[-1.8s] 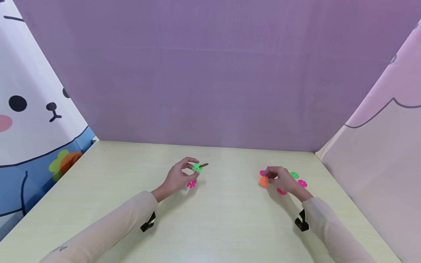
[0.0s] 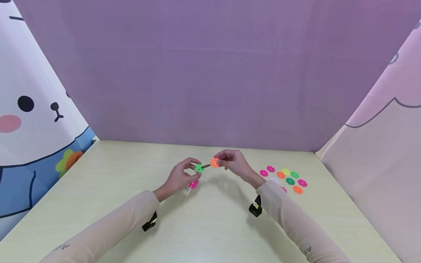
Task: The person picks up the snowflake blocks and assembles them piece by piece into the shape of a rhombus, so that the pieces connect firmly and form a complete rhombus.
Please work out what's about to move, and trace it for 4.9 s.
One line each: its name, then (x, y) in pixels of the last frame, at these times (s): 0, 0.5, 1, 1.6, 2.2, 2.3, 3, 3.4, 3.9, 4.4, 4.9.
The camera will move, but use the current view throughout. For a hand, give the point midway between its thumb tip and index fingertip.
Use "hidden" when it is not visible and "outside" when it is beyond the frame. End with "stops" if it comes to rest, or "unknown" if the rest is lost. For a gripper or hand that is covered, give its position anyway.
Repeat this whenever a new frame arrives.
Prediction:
orange snowflake block: (215, 163) (215, 163) (214, 163) (214, 163) (212, 162) (212, 162) (211, 164) (211, 164) (209, 164) (207, 164) (206, 163)
right hand: (214, 160) (214, 160) (214, 160) (213, 160) (210, 161) (210, 161) (210, 162) (210, 162) (209, 162) (208, 161) (223, 162)

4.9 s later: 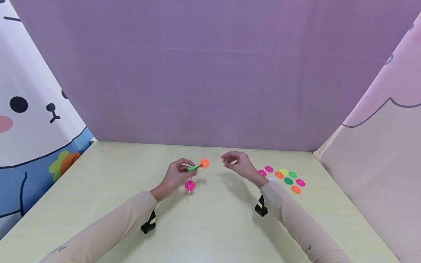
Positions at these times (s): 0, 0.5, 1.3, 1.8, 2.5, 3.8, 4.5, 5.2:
multicolored snowflake block chain: (191, 169) (190, 169) (190, 169) (190, 169) (190, 169) (192, 170) (193, 171) (193, 180)
magenta snowflake block: (262, 172) (262, 172) (262, 172) (263, 173) (256, 167) (215, 157) (211, 156) (210, 157)
right hand: (221, 162) (246, 164) (260, 174) (263, 172) (256, 166) (217, 156) (211, 155) (210, 156)

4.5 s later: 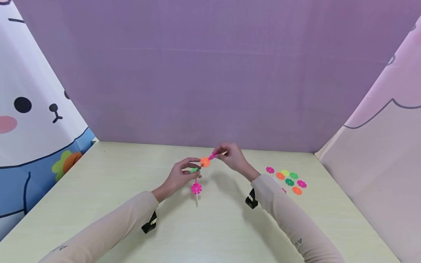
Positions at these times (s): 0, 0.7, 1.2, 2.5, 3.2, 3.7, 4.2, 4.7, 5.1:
multicolored snowflake block chain: (194, 171) (194, 180) (191, 181) stops
right hand: (212, 155) (211, 156) (209, 158) (208, 161) (237, 165) (260, 175) (271, 181) (271, 182) (274, 181)

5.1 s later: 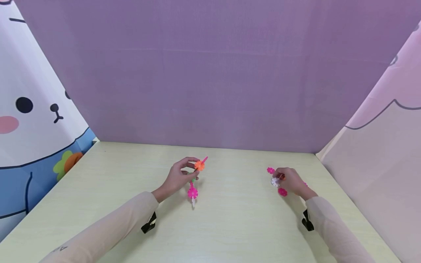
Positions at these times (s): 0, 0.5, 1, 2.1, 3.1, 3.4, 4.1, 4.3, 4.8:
white snowflake block: (275, 182) (271, 177) (254, 170) (214, 154) (211, 155) stops
right hand: (275, 181) (271, 175) (254, 168) (214, 151) (211, 152) (210, 152) stops

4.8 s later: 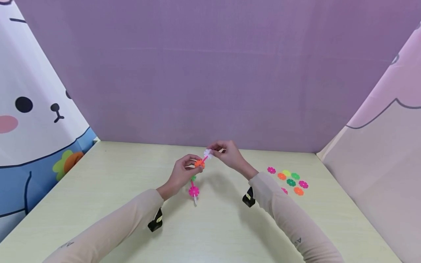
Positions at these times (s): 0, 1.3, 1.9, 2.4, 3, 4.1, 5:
white snowflake block: (208, 153) (206, 152) (204, 151) (205, 152) (205, 152) (203, 150) (200, 151)
magenta snowflake block: (271, 170) (271, 170) (271, 170) (271, 170) (272, 170) (263, 167) (229, 161)
right hand: (207, 151) (258, 166) (269, 170) (270, 171) (272, 170) (263, 167) (229, 161)

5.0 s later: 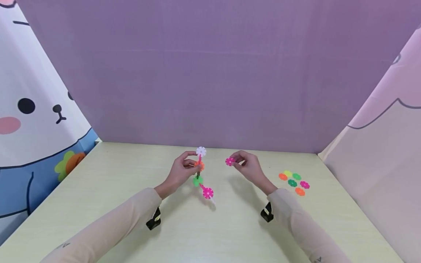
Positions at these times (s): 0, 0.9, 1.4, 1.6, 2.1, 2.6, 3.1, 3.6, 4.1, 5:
multicolored snowflake block chain: (201, 185) (203, 185) (205, 186) (205, 186) (207, 186) (210, 187) stops
magenta snowflake block: (230, 161) (211, 158) stops
right hand: (230, 161) (210, 159) stops

